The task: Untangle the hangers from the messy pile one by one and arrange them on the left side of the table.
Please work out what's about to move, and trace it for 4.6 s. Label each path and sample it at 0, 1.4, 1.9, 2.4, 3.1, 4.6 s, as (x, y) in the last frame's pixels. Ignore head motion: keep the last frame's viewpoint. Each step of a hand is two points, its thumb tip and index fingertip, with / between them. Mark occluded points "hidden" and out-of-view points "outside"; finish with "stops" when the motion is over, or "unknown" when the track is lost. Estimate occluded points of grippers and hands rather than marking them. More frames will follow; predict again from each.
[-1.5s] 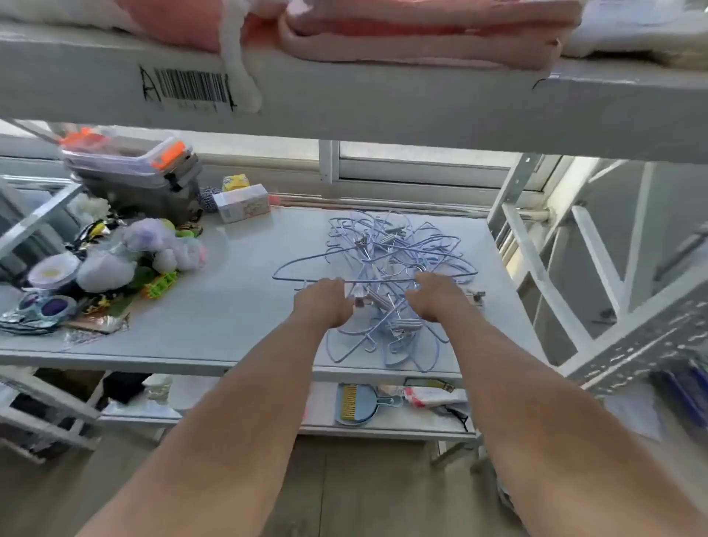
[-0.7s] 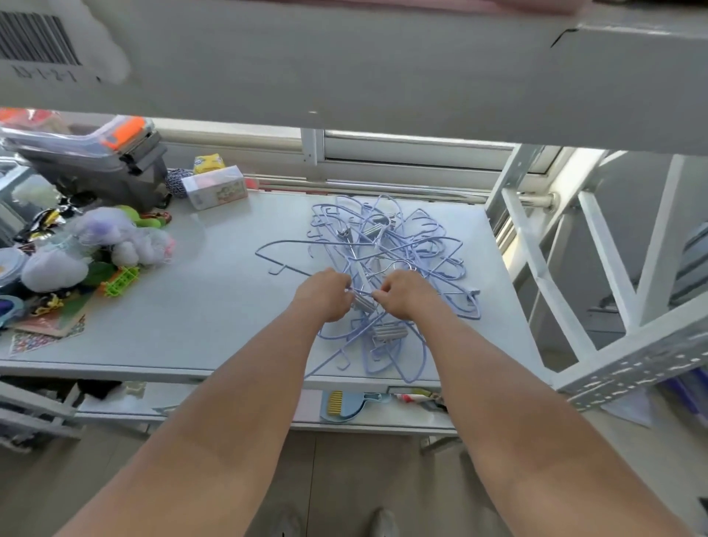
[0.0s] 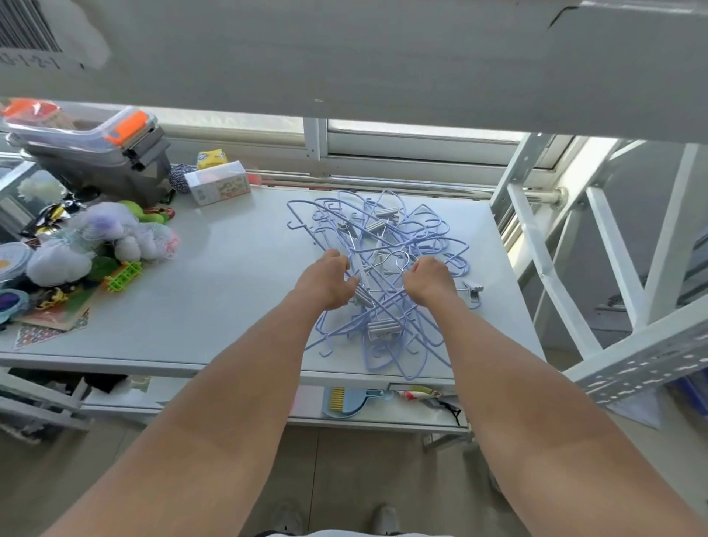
bunch of light blue hangers: (382, 275) (383, 277) (381, 277) (386, 276) (400, 272) (398, 265)
left hand: (358, 274)/(347, 267) (314, 256)/(328, 241) (319, 283)/(323, 287) (348, 259)/(341, 258) (378, 275)/(368, 278) (387, 249)/(389, 254)
right hand: (412, 274)/(415, 277) (424, 253)/(425, 264) (420, 271)/(420, 268) (405, 263)/(416, 257) (435, 259)/(434, 260) (438, 244)/(432, 255)

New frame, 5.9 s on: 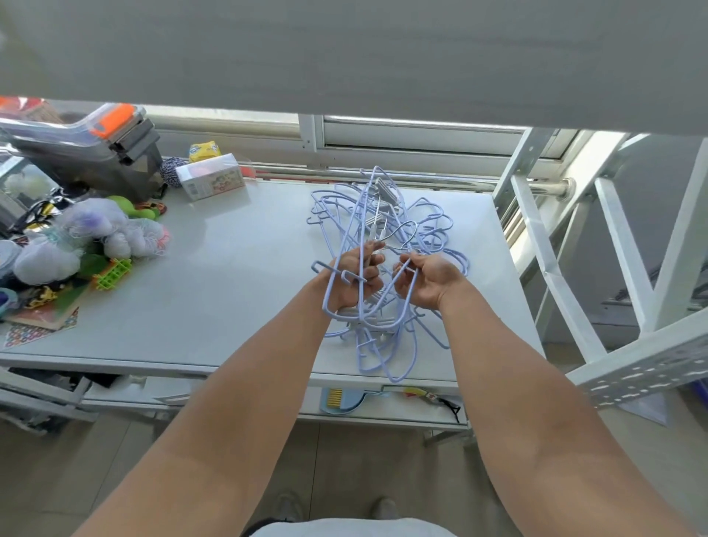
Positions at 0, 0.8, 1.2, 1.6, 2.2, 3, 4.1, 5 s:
bunch of light blue hangers: (382, 264) (386, 273) (387, 276) (387, 277) (398, 274) (389, 258) (394, 267) (410, 269)
metal clip hanger: (371, 257) (284, 263) (216, 259) (199, 259) stops
metal clip hanger: hidden hidden hidden hidden (379, 245) (379, 245) (379, 245) (368, 255)
left hand: (373, 250)/(384, 251) (288, 266)/(290, 267) (217, 268)/(214, 265) (347, 259)/(340, 266) (380, 276)/(363, 266) (358, 253)/(345, 245) (375, 268)/(356, 254) (357, 278)/(363, 285)
right hand: (410, 256)/(403, 260) (405, 255)/(412, 267) (417, 278)/(426, 279) (426, 260)/(434, 273) (427, 276)/(440, 268) (411, 241)/(419, 250) (414, 256)/(423, 269) (439, 250)/(436, 262)

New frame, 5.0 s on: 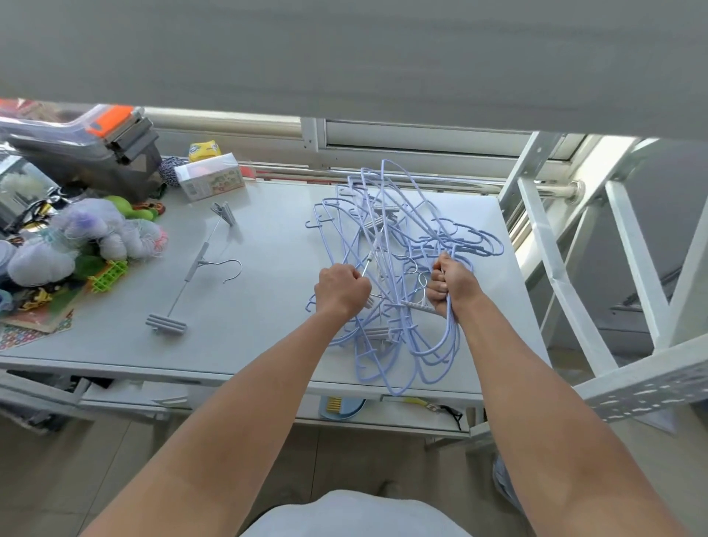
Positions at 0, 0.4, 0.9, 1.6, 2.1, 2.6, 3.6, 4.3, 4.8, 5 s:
bunch of light blue hangers: (412, 275) (406, 264) (397, 276) (396, 278) (398, 277) (384, 280) (374, 284) (377, 282) (380, 283) (389, 279)
metal clip hanger: (368, 260) (338, 232) (194, 240) (185, 249) stops
left hand: (356, 283)/(362, 291) (334, 270)/(342, 273) (209, 268)/(208, 274) (392, 289)/(375, 284) (385, 299)/(364, 280) (365, 289)/(361, 285) (343, 292)/(338, 287) (346, 285)/(344, 278) (355, 280)/(350, 279) (342, 277)/(359, 280)
right hand: (442, 255)/(438, 268) (442, 251)/(436, 263) (434, 258)/(430, 272) (431, 280)/(441, 277) (429, 272)/(431, 275) (441, 249)/(447, 235) (417, 272)/(419, 270) (426, 270)/(422, 262) (405, 287)/(401, 285) (423, 273)/(418, 273)

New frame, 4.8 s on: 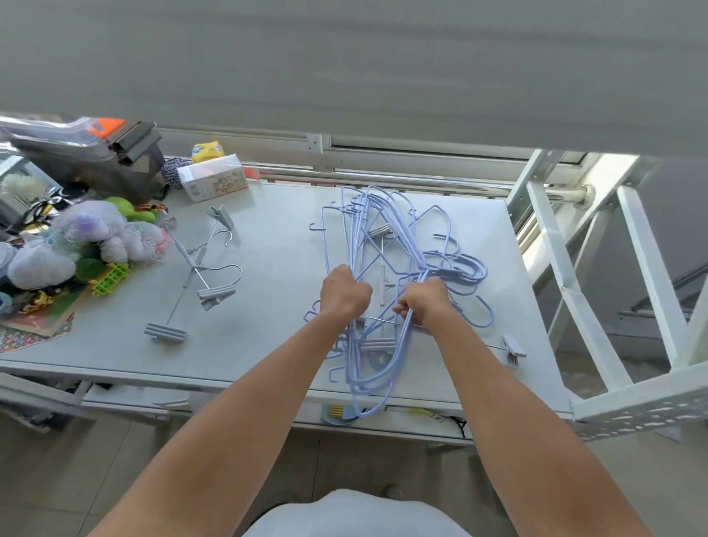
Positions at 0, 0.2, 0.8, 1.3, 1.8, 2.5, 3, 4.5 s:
bunch of light blue hangers: (385, 290) (395, 286) (407, 277) (399, 284) (390, 290) (384, 293) (375, 294) (383, 291)
metal clip hanger: (435, 318) (435, 315) (433, 306) (328, 237) (188, 245) stops
left hand: (360, 286)/(355, 286) (346, 283)/(364, 287) (367, 305)/(373, 313) (311, 283)/(308, 285) (248, 270)/(219, 259) (353, 311)/(346, 295) (347, 312)/(332, 301) (331, 297)/(335, 288)
right hand: (411, 294)/(407, 292) (429, 279)/(424, 280) (435, 263)/(433, 268) (434, 279)/(431, 281) (423, 282)/(419, 287) (410, 287)/(404, 294) (397, 279)/(404, 288) (427, 294)/(432, 279)

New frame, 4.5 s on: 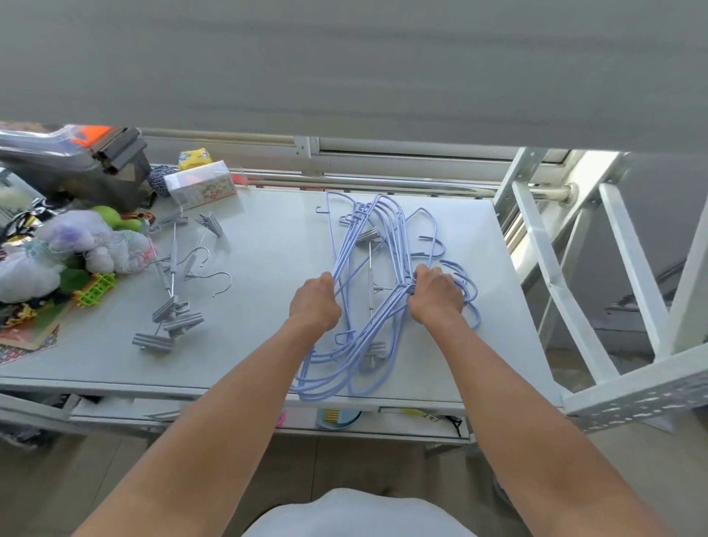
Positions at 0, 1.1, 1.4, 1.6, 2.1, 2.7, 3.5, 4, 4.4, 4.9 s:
bunch of light blue hangers: (374, 293) (374, 291) (376, 296) (377, 303) (376, 294) (384, 291) (383, 297) (380, 297) (392, 293) (409, 288)
left hand: (322, 301)/(326, 291) (334, 293)/(331, 299) (342, 300)/(337, 302) (340, 317)/(339, 312) (348, 305)/(339, 297) (345, 266)/(341, 299) (352, 310)/(346, 312) (347, 303)/(340, 313) (341, 283)/(350, 295) (352, 296)/(361, 298)
right hand: (417, 294)/(421, 279) (422, 285)/(427, 279) (428, 286)/(437, 282) (429, 296)/(434, 288) (430, 291)/(434, 290) (438, 295)/(446, 296) (427, 301)/(432, 277) (426, 293)/(432, 294) (435, 297)/(445, 305) (449, 296)/(457, 298)

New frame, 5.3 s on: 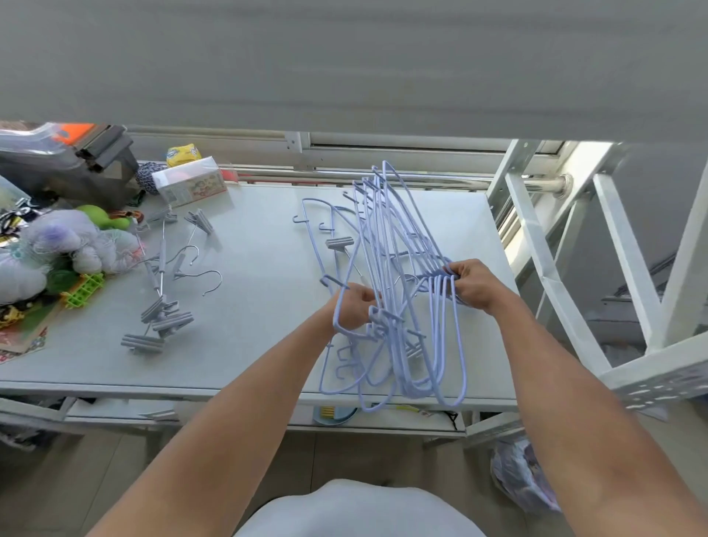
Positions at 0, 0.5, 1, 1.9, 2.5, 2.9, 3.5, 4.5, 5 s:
bunch of light blue hangers: (404, 286) (397, 283) (379, 291) (380, 296) (362, 288) (361, 291) (373, 298) stops
metal clip hanger: (371, 295) (293, 255) (232, 272) stops
left hand: (385, 309)/(384, 315) (295, 269)/(297, 265) (340, 280)/(316, 282) (344, 328)/(338, 319) (340, 321)/(332, 313) (334, 317)/(332, 312) (345, 324)/(335, 307) (336, 326)/(334, 316) (338, 314)/(336, 317)
right hand: (434, 288)/(437, 290) (433, 287)/(433, 288) (413, 285)/(430, 289) (433, 290)/(431, 284) (409, 261)/(404, 256) (411, 258)/(408, 255) (422, 287)/(420, 281) (423, 297)/(421, 268) (424, 268)/(416, 257)

